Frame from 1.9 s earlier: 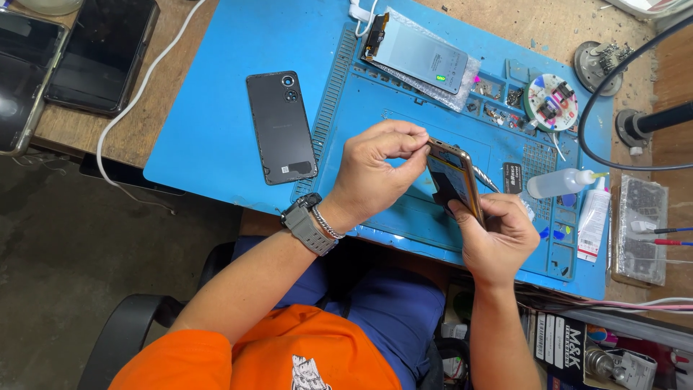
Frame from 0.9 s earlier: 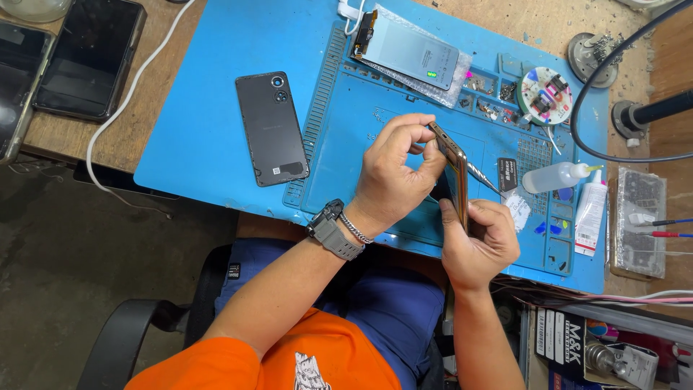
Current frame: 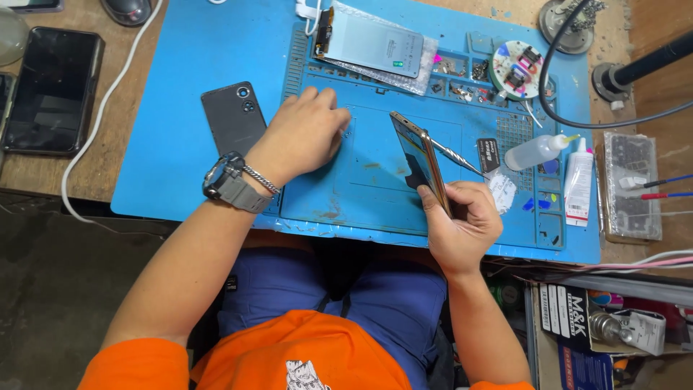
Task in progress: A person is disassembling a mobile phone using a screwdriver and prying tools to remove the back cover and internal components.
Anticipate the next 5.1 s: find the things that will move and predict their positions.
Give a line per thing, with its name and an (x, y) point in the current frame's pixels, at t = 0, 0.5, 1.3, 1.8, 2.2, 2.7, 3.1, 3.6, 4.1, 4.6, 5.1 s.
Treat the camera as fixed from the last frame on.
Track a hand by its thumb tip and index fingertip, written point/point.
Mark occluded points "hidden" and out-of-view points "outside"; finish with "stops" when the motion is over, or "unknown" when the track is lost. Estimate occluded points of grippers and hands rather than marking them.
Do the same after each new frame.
left hand: (333, 134)/(335, 131) (324, 129)/(321, 134) (385, 121)/(396, 107) (393, 115)/(397, 106) (387, 117)/(391, 122) (393, 126)/(394, 129) (402, 121)/(401, 125) (400, 120)/(399, 122) (382, 136)/(381, 138) (328, 139)/(320, 142) (331, 134)/(328, 135)
right hand: (423, 189)/(443, 191) (424, 188)/(443, 190) (426, 187)/(444, 187) (418, 187)/(435, 189) (412, 188)/(426, 189) (415, 192)/(432, 194) (422, 193)/(441, 198) (424, 193)/(443, 199) (429, 188)/(446, 198) stops

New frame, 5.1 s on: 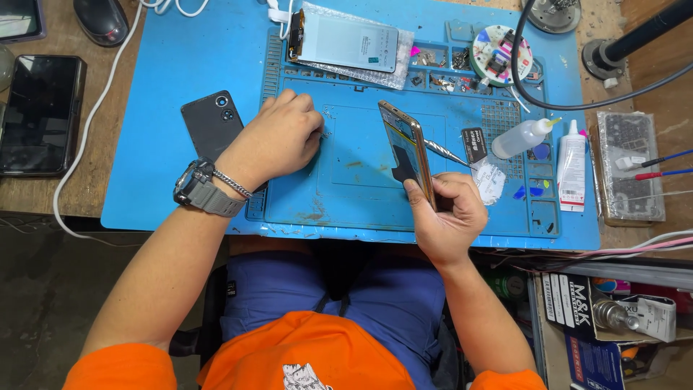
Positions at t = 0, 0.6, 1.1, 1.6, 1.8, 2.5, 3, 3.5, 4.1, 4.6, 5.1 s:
smartphone with cracked screen and no back cover: (407, 154) (409, 154) (403, 149) (389, 145) (398, 135) (375, 136) (367, 108) (365, 123) (370, 147) (364, 151) (377, 152)
left hand: (312, 136)/(310, 137) (309, 131)/(310, 132) (354, 126)/(361, 78) (343, 112)/(349, 104) (344, 112)/(352, 103) (363, 135)/(361, 125) (356, 110)/(352, 106) (330, 76)/(339, 51) (331, 100)/(345, 60) (335, 102)/(345, 69) (387, 95)/(393, 74)
right hand: (410, 181)/(429, 187) (411, 180)/(430, 187) (421, 170)/(429, 157) (431, 174)/(430, 147) (424, 178)/(425, 170) (409, 119)/(412, 105) (326, 155)/(389, 82) (395, 160)/(351, 107) (417, 135)/(354, 159) (375, 149)/(364, 141) (349, 160)/(371, 134)

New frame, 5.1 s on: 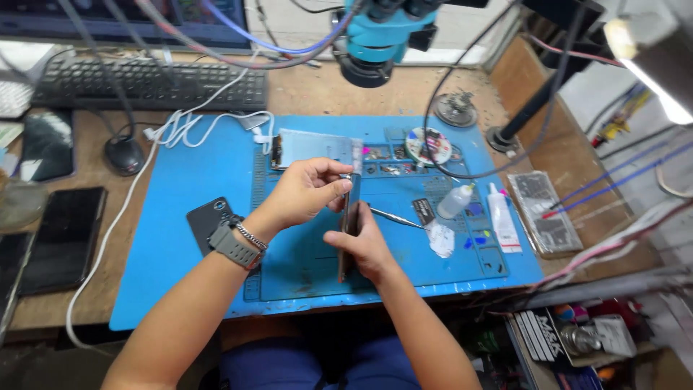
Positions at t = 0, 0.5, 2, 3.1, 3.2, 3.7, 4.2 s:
smartphone with cracked screen and no back cover: (349, 225) (458, 294) (523, 309) (508, 289) (476, 279) (349, 231) (346, 234)
left hand: (349, 185)/(351, 171) (465, 202)/(465, 207) (526, 284)/(526, 286) (466, 242)/(460, 248) (448, 245)/(454, 236) (320, 200)/(323, 199) (319, 202)/(320, 204)
right hand: (328, 235)/(343, 213) (439, 297)/(449, 272) (479, 291)/(512, 283) (464, 281)/(524, 285) (436, 282)/(490, 266) (339, 227)/(352, 214) (339, 232)/(350, 219)

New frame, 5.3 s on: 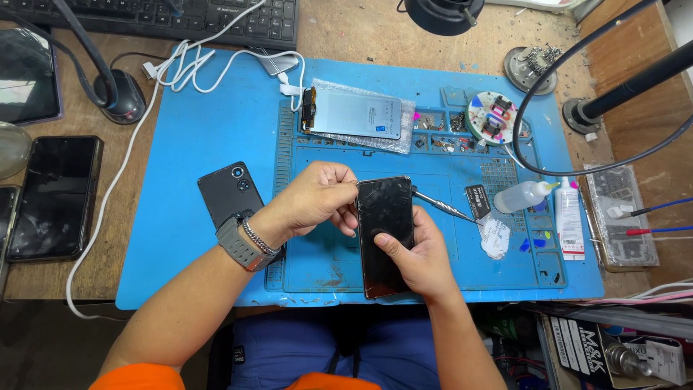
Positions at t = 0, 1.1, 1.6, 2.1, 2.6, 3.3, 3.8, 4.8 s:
smartphone with cracked screen and no back cover: (387, 236) (395, 229) (397, 227) (397, 227) (414, 241) (382, 227) (384, 227) (424, 209)
small SIM card tray: hidden (356, 182) (310, 170) (305, 171) stops
left hand: (359, 195)/(356, 203) (354, 183)/(350, 186) (298, 177)/(299, 179) (296, 164)/(301, 166) (349, 192)/(364, 172) (359, 202)/(384, 161) (355, 197)/(382, 160) (379, 242)/(408, 175)
right hand: (378, 232)/(388, 214) (387, 217)/(396, 206) (388, 218)/(397, 206) (395, 213)/(399, 207) (417, 210)/(388, 214) (397, 202)/(378, 196) (404, 200)/(385, 203) (451, 195)/(427, 189)

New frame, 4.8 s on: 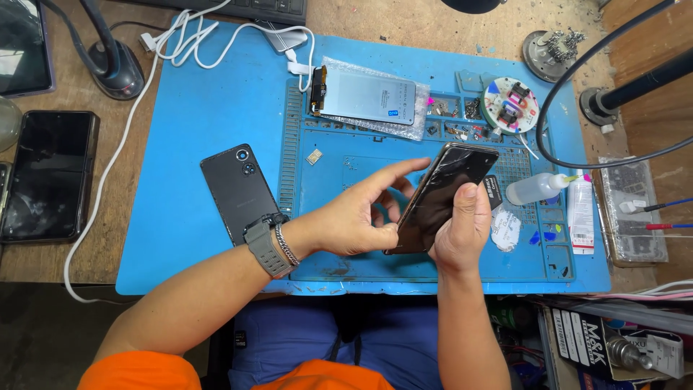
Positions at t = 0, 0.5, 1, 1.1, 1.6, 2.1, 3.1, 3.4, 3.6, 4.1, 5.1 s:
smartphone with cracked screen and no back cover: (441, 199) (446, 191) (447, 170) (450, 168) (449, 166) (442, 192) (388, 186) (390, 203) (383, 196) (391, 191) (404, 187)
left hand: (392, 232)/(426, 163) (381, 236)/(388, 235) (383, 225)/(393, 212) (384, 218)/(397, 203) (394, 215)/(407, 203) (369, 219)/(380, 214) (342, 154)/(356, 143) (347, 165)/(363, 153) (349, 166)/(360, 145) (356, 170)/(365, 161) (367, 191)/(378, 185)
right hand: (471, 186)/(445, 179) (479, 180)/(455, 169) (487, 161)/(456, 153) (493, 160)/(463, 155) (495, 167)/(464, 151) (488, 183)/(497, 156) (417, 208)/(407, 214) (407, 213)/(397, 223) (400, 204)/(386, 200) (405, 199)/(396, 181) (416, 198)/(406, 183)

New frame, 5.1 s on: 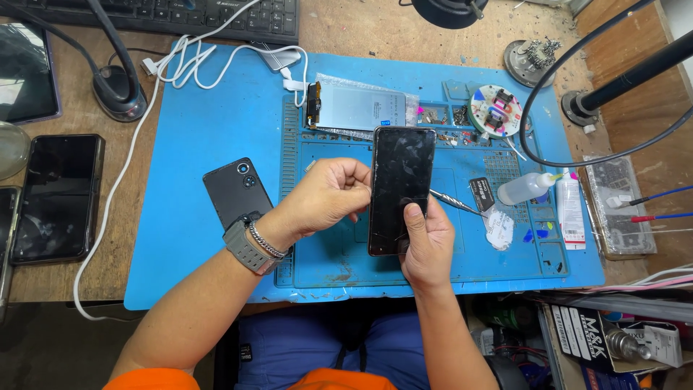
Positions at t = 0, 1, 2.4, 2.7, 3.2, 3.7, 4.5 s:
smartphone with cracked screen and no back cover: (401, 192) (432, 184) (447, 152) (443, 148) (450, 174) (440, 176) (380, 186)
left hand: (366, 197)/(375, 191) (380, 227)/(394, 213) (378, 203)/(386, 189) (392, 211)/(406, 188) (384, 212)/(387, 197) (364, 202)/(376, 180) (381, 179)/(352, 113)
right hand: (413, 201)/(402, 188) (441, 199)/(433, 184) (458, 179)/(440, 171) (450, 176)/(440, 161) (514, 167)/(545, 132) (494, 160)/(498, 134) (389, 230)/(398, 211)

